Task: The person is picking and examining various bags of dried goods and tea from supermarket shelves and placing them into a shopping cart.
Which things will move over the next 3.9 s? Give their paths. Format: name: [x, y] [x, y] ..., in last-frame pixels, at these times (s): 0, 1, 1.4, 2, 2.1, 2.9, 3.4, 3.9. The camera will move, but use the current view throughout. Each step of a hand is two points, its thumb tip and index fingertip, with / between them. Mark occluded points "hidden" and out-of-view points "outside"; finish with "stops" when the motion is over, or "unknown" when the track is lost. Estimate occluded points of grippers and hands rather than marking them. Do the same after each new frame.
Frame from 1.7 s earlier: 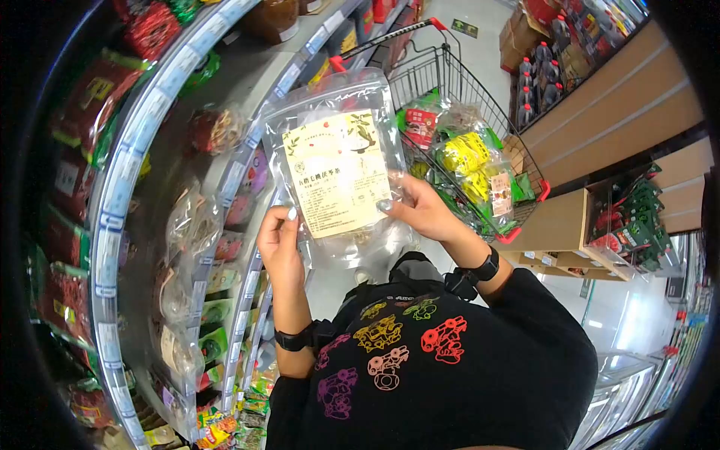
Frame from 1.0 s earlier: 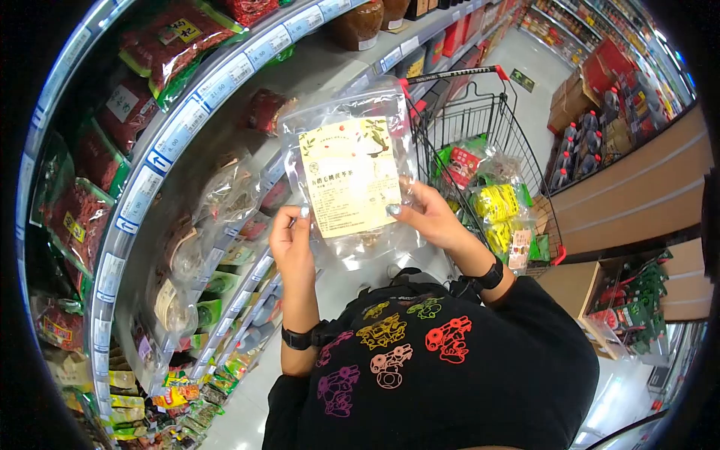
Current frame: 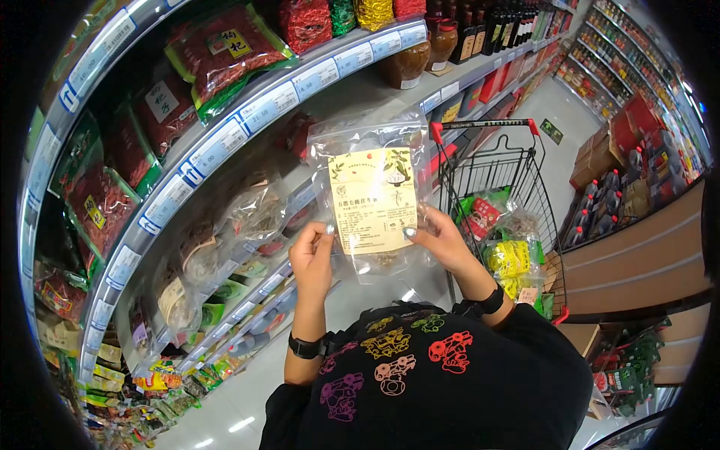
clear tea pouch with yellow label: [372, 199] [378, 207] [384, 214] [337, 260] [325, 269] [165, 368] [156, 385] [165, 383]
left hand: [329, 230]/[331, 234] [339, 241]/[338, 243] [346, 248]/[346, 249] [320, 309]/[314, 302] [317, 321]/[304, 311] [192, 404]/[180, 381] [180, 409]/[174, 397] [186, 404]/[177, 391]
right hand: [409, 234]/[404, 204] [415, 236]/[405, 211] [421, 237]/[410, 216] [372, 279]/[354, 266] [360, 289]/[343, 275] [203, 321]/[208, 321] [174, 314]/[184, 311] [192, 336]/[188, 330]

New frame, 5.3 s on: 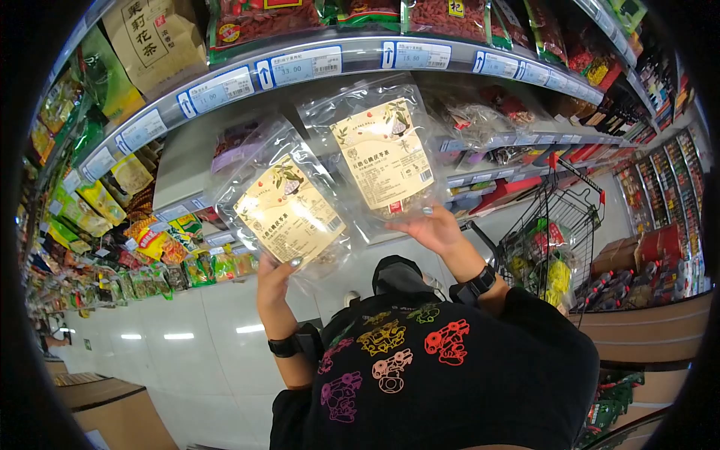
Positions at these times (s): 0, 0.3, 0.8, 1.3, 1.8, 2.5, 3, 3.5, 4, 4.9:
clear tea pouch with yellow label: [287, 209] [293, 204] [310, 209] [316, 213] [420, 203] [557, 270] [585, 276] [596, 277] [590, 289] [586, 312]
clear tea pouch with yellow label: [380, 155] [383, 153] [365, 175] [343, 203] [434, 231] [528, 291] [564, 300] [579, 302] [567, 315] [558, 318]
left hand: [294, 262]/[285, 233] [303, 256]/[292, 228] [328, 253]/[327, 235] [347, 263]/[339, 231] [419, 264]/[423, 241] [543, 287]/[543, 285] [575, 288]/[573, 287] [586, 293]/[583, 292] [578, 304]/[576, 306] [566, 303]/[563, 306]
right hand: [429, 209]/[406, 181] [427, 212]/[411, 175] [404, 238]/[403, 189] [417, 276]/[395, 246] [490, 253]/[472, 209] [559, 310]/[555, 298] [591, 319]/[589, 317] [598, 305]/[605, 301] [589, 309]/[595, 307] [575, 332]/[578, 330]

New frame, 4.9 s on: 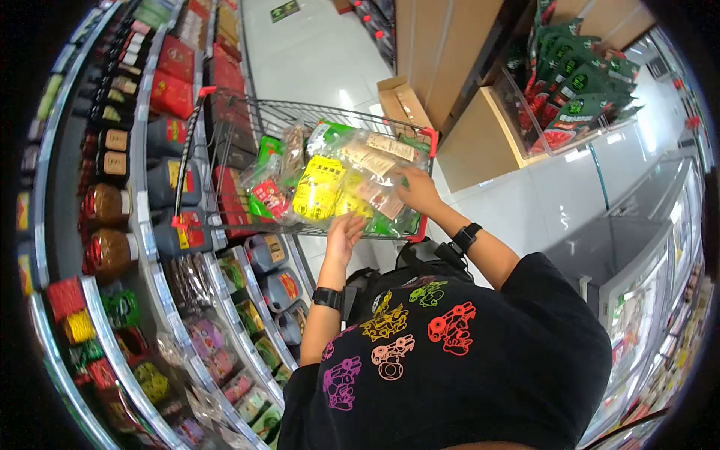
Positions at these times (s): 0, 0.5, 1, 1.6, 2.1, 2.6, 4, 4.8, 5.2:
clear tea pouch with orange label: [231, 435] [231, 435] [231, 435] [231, 435] [241, 440] outside [312, 395] [256, 425] [244, 377]
left hand: [347, 216]/[353, 213] [319, 349]/[320, 341] [319, 436]/[316, 431] outside outside outside [348, 425]/[330, 408] [287, 444]/[272, 432] [267, 400]/[260, 384]
right hand: [399, 188]/[397, 172] [325, 323]/[317, 321] [289, 421]/[284, 422] [220, 429]/[238, 436] [233, 432]/[237, 430] outside [372, 399]/[355, 388] [285, 433]/[271, 420] [268, 396]/[263, 384]

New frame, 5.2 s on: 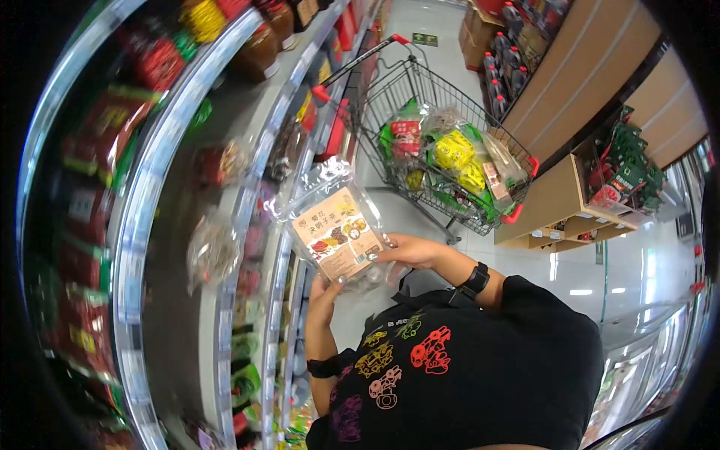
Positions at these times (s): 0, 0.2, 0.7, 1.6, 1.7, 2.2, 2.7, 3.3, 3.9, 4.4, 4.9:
clear tea pouch with orange label: [336, 231] [371, 172] [419, 119] [410, 121] stops
pair of orange-label tea pouches: [213, 247] [213, 247] [213, 247] [213, 247] [213, 247] [213, 247] [211, 249] [227, 257] [235, 256] [241, 253] [242, 252]
left hand: [341, 278]/[335, 259] [370, 207]/[369, 200] [406, 125]/[404, 129] [324, 209]/[324, 205] [272, 254]/[277, 246] [195, 311]/[214, 304] [196, 291]/[208, 290] [247, 307]/[255, 306] [269, 303]/[263, 303] [261, 301]/[264, 305] [260, 301]/[264, 308]
right hand: [374, 256]/[360, 249] [405, 184]/[394, 185] [431, 120]/[426, 127] [351, 161]/[345, 159] [308, 194]/[302, 195] [241, 203]/[242, 209] [214, 206]/[226, 220] [245, 218]/[251, 237] [271, 232]/[271, 236] [276, 230]/[269, 233] [280, 235]/[264, 232]

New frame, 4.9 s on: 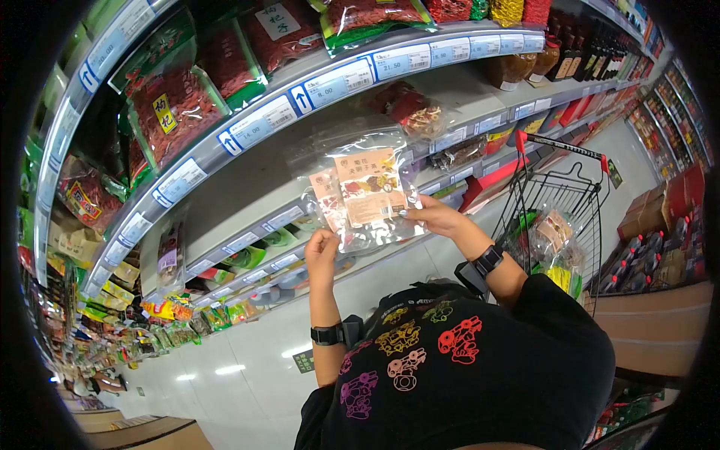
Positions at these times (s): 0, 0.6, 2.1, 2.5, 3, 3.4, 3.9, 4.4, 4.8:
pair of orange-label tea pouches: [362, 189] [355, 189] [441, 228] [519, 254] [601, 275] [594, 282] [597, 275] [578, 261] [578, 261]
left hand: [337, 237]/[334, 244] [326, 242]/[317, 242] [396, 271]/[384, 228] [470, 263]/[475, 236] [567, 267]/[563, 259] [565, 274]/[561, 264] [552, 264]/[549, 258] [408, 265]/[416, 260] outside
right hand: [405, 214]/[394, 196] [402, 226]/[390, 200] [457, 285]/[450, 248] [503, 299]/[503, 276] [583, 302]/[586, 291] [573, 307]/[573, 300] [586, 298]/[603, 295] [455, 249]/[448, 231] outside

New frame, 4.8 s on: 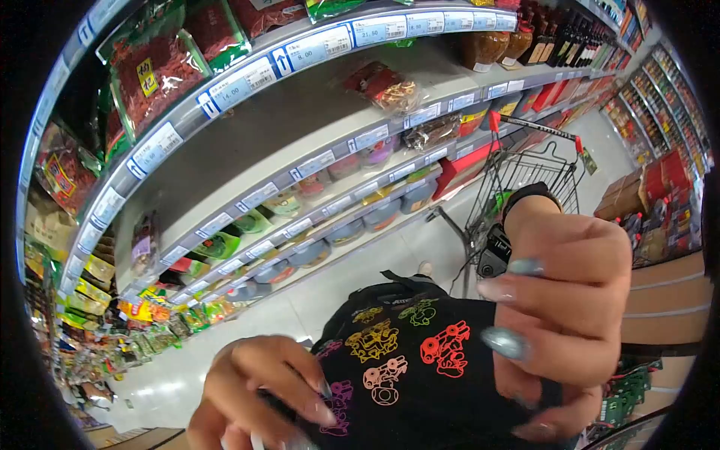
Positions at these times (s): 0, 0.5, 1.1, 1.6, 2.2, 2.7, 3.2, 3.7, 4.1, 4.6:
red-label ginger tea pouch: [384, 87] [384, 87] [384, 87] [390, 90] [415, 135] [429, 154] [442, 149] [410, 144] [407, 145] [414, 151]
left hand: outside outside [387, 124]/[400, 134] [391, 114]/[402, 125] [436, 189]/[434, 196] [445, 211]/[449, 202] [441, 210]/[433, 149] [408, 185]/[402, 155] [401, 179]/[401, 158] [413, 183]/[408, 160]
right hand: [522, 404]/[513, 436] [577, 346]/[616, 376] [430, 81]/[431, 79] [435, 84]/[429, 87] [448, 122]/[434, 126] [455, 144]/[416, 152] [462, 150]/[414, 155] [449, 149]/[444, 131] [452, 165]/[455, 127] [456, 175]/[456, 141]

